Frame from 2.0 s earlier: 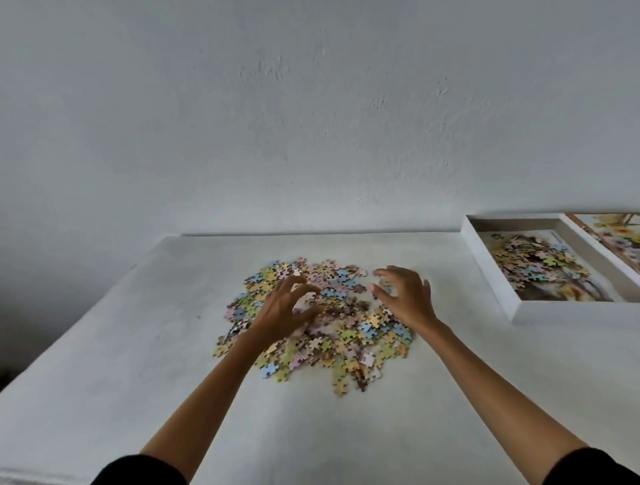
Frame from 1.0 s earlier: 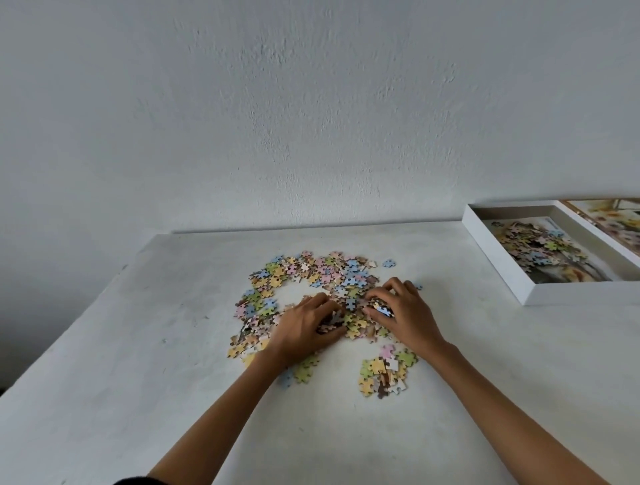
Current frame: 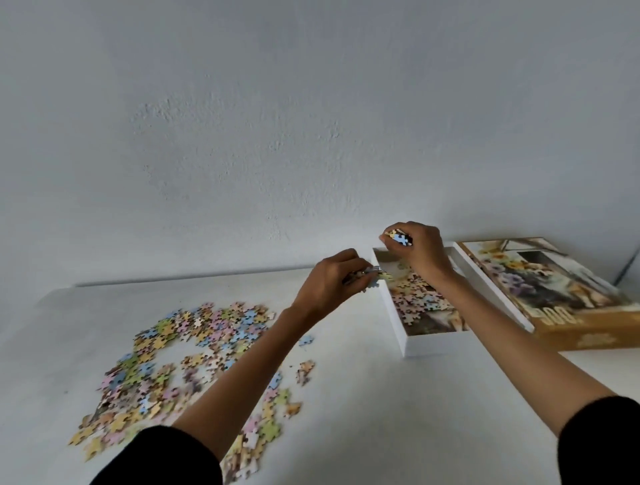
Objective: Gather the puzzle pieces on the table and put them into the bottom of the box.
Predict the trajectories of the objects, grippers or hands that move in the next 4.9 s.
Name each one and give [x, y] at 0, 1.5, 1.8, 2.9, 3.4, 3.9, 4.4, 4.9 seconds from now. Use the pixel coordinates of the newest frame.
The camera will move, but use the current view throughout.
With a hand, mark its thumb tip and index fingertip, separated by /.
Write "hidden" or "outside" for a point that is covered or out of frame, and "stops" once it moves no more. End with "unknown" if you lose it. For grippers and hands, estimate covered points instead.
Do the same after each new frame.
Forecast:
colorful jigsaw puzzle pieces: [380, 258] [206, 374] [206, 374] [178, 379] [191, 358] [275, 287] [432, 250] [445, 274]
left hand: [375, 272]/[372, 269] [342, 307]/[347, 308] [237, 330]/[244, 329] [176, 408]/[194, 364] [185, 370]/[184, 368] [279, 305]/[277, 301] [426, 271]/[416, 270] [454, 299]/[444, 288]
right hand: [384, 236]/[388, 235] [365, 272]/[358, 270] [287, 309]/[282, 303] [191, 389]/[210, 341] [216, 348]/[217, 331] [299, 277]/[299, 265] [428, 246]/[424, 235] [432, 259]/[429, 254]

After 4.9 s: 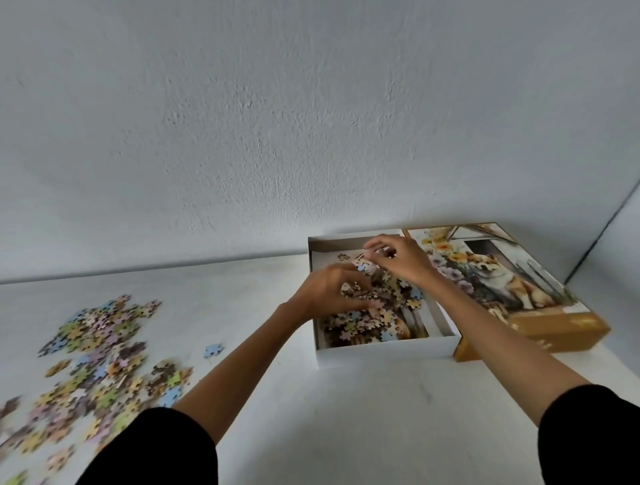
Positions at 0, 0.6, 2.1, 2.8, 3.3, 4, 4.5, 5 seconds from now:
colorful jigsaw puzzle pieces: [368, 275] [63, 396] [20, 438] [76, 392] [88, 387] [119, 381] [77, 390] [83, 392]
left hand: [378, 303]/[373, 289] [330, 296]/[334, 289] outside/[25, 427] [3, 435]/[37, 365] [13, 358]/[50, 316] [72, 330]/[124, 308] [29, 457]/[83, 351] [61, 413]/[89, 378]
right hand: [364, 254]/[364, 248] [332, 249]/[329, 247] outside/[93, 414] [81, 421]/[165, 344] [113, 351]/[160, 312] [129, 325]/[138, 306] [68, 448]/[114, 345] [69, 415]/[117, 370]

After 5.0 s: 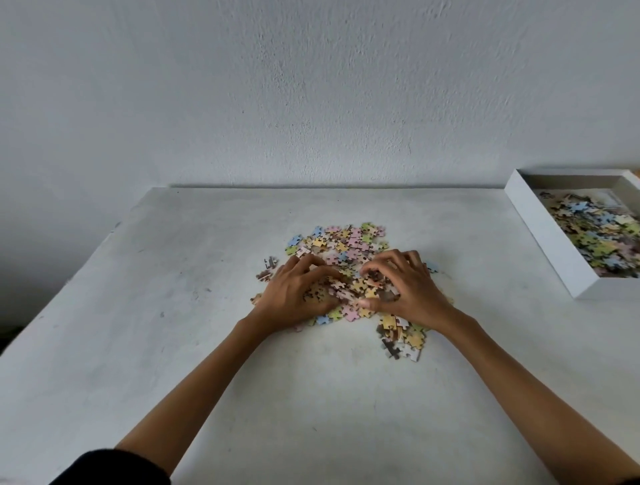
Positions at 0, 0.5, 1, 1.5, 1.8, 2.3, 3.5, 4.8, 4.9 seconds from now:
colorful jigsaw puzzle pieces: [345, 285] [352, 273] [494, 205] outside outside [414, 278] [367, 295] [340, 283] [340, 286]
left hand: [341, 298]/[340, 275] [346, 286]/[333, 267] [475, 231]/[468, 211] outside outside outside/[638, 239] [363, 278]/[356, 260] [333, 236]/[332, 228] [337, 244]/[335, 236]
right hand: [361, 300]/[360, 272] [373, 265]/[372, 246] [509, 188]/[506, 172] [633, 178]/[627, 162] [622, 191]/[613, 184] [619, 193]/[609, 190] [383, 289]/[386, 259] [343, 240]/[341, 223] [347, 244]/[343, 229]

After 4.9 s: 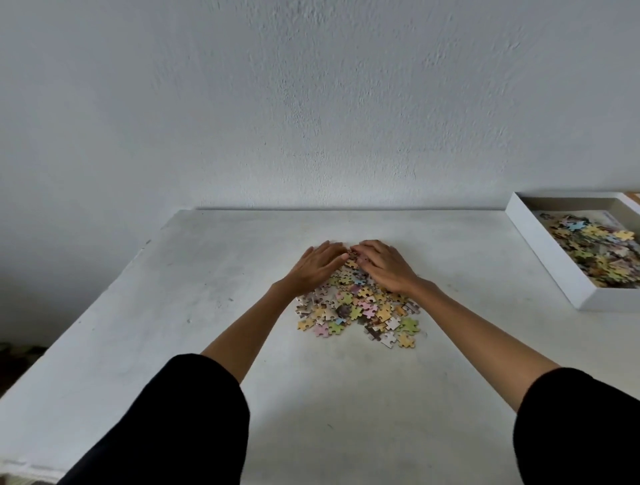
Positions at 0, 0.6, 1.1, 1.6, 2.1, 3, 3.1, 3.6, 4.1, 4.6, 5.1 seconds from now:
colorful jigsaw puzzle pieces: [352, 295] [356, 285] [355, 289] [355, 290] [355, 296] [439, 233] [472, 222] [624, 211] [627, 236] [398, 297] [398, 297]
left hand: [349, 258]/[346, 251] [347, 328]/[335, 253] [350, 305]/[343, 275] [350, 303]/[344, 278] [350, 303]/[346, 285] [423, 249]/[427, 240] [453, 240]/[457, 232] [614, 231]/[611, 224] outside/[637, 250] [632, 252]/[618, 250] [451, 268]/[449, 263]
right hand: [358, 259]/[354, 246] [370, 329]/[374, 251] [362, 311]/[359, 273] [366, 295]/[367, 272] [364, 306]/[366, 283] [449, 226]/[448, 214] [481, 215]/[480, 204] [605, 205]/[604, 191] [620, 212]/[616, 209] [622, 212]/[614, 207] [480, 249]/[472, 240]

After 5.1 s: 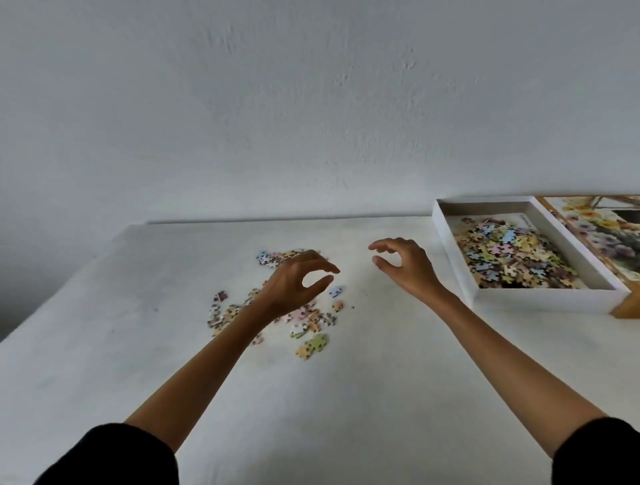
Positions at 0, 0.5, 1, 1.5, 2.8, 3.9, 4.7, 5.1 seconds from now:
colorful jigsaw puzzle pieces: [290, 310] [263, 309] [261, 289] [280, 291] [281, 292] [467, 208] [489, 246] [274, 302]
left hand: [340, 275]/[344, 271] [259, 305]/[242, 278] [264, 294]/[260, 261] [268, 263]/[279, 253] [266, 293]/[268, 288] [454, 220]/[452, 212] [524, 265]/[514, 256] [529, 262]/[510, 254]
right hand: [378, 256]/[374, 247] [272, 313]/[289, 279] [270, 298]/[293, 264] [284, 265]/[284, 251] [282, 294]/[286, 284] [471, 211]/[471, 198] [503, 228]/[503, 217] [515, 235]/[512, 227]

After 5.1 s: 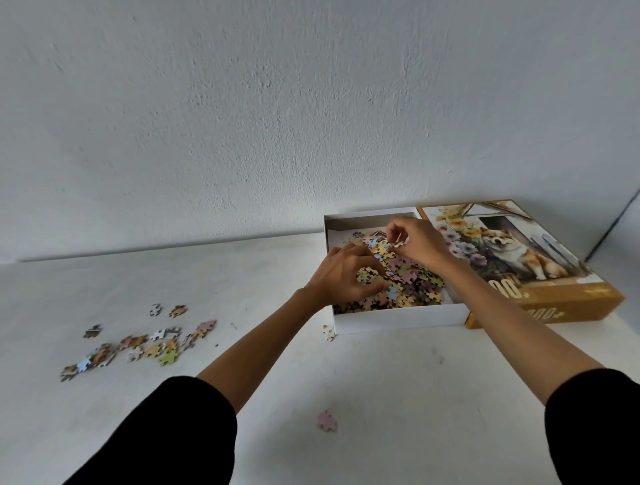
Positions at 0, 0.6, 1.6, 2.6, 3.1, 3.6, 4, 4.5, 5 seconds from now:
colorful jigsaw puzzle pieces: [145, 345] [145, 345] [145, 345] [131, 351] [131, 359] [131, 359] [131, 359] [130, 357] [130, 353]
left hand: [391, 282]/[382, 272] [387, 279]/[381, 270] [245, 294]/[255, 291] [108, 354]/[138, 315] [120, 348]/[150, 304] [128, 355]/[157, 312] [122, 346]/[149, 305] [121, 362]/[144, 315] [138, 323]/[154, 300]
right hand: [392, 250]/[386, 243] [384, 255]/[378, 246] [284, 260]/[279, 258] [234, 328]/[258, 301] [275, 337]/[307, 319] [190, 351]/[210, 319] [291, 376]/[320, 347] [187, 353]/[220, 318] [168, 323]/[173, 302]

